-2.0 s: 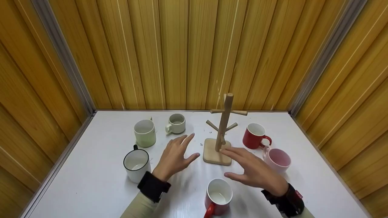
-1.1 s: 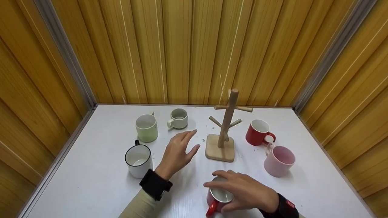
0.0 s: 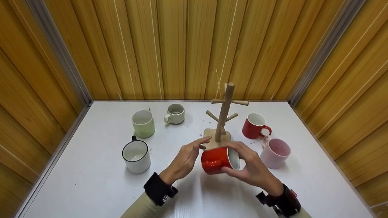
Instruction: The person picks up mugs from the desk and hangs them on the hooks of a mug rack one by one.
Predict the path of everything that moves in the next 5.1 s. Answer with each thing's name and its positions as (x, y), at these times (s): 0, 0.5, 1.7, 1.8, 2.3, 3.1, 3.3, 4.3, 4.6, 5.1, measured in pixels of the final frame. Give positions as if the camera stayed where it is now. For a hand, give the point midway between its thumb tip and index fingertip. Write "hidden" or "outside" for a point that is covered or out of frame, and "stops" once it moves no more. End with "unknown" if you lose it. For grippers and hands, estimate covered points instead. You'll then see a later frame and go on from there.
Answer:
bright red mug: (219, 160) (220, 151) (217, 150) (217, 150) (216, 152) (216, 147) (216, 146) (216, 142) stops
left hand: (209, 144) (217, 151) (216, 149) (216, 148) (217, 147) (218, 141) (217, 139) (217, 136) stops
right hand: (225, 158) (231, 148) (229, 150) (229, 152) (225, 157) (225, 151) (224, 150) (224, 147) (225, 145) (225, 143)

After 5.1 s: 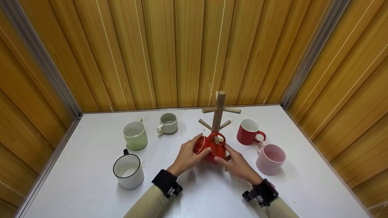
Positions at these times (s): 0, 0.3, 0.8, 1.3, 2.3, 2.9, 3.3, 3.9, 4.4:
left hand: (210, 143) (210, 142) (209, 143) (210, 144) (210, 147) (206, 143) (207, 138) (216, 137) (218, 135)
right hand: (220, 151) (220, 151) (220, 151) (222, 151) (225, 150) (226, 151) (227, 151) (229, 150) (233, 142)

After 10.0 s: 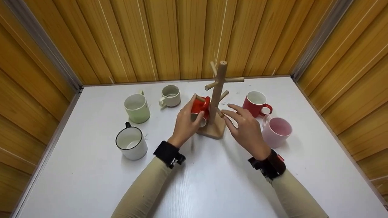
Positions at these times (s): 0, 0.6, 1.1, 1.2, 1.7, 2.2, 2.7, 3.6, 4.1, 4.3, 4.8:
pink mug: (276, 132) (276, 132) (276, 132) (276, 132) (271, 135) (267, 131) (258, 127) (230, 134) (224, 134) (222, 134) (218, 136)
left hand: (202, 105) (198, 109) (193, 109) (193, 109) (195, 112) (200, 115) (210, 117) (224, 128) (220, 130) stops
right hand: (227, 116) (261, 117) (270, 123) (270, 125) (273, 126) (275, 119) (265, 117) (240, 126) (235, 127) (234, 128) (233, 131)

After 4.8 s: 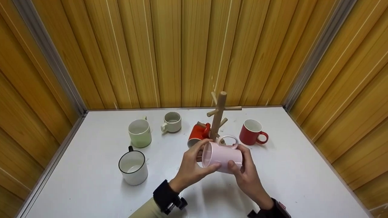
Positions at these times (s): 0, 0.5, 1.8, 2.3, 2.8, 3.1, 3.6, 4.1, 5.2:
right hand: (233, 155) (231, 158) (229, 160) (229, 160) (229, 160) (229, 159) (229, 155) (228, 152) (227, 149)

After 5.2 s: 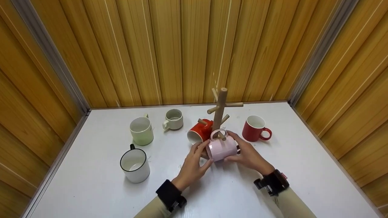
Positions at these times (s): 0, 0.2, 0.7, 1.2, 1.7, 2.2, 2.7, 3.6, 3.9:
left hand: (215, 152) (216, 153) (216, 153) (216, 153) (210, 146) (217, 133) (221, 130) stops
right hand: (229, 147) (230, 146) (231, 146) (231, 146) (233, 148) (234, 150) (238, 147) (224, 115) (221, 119)

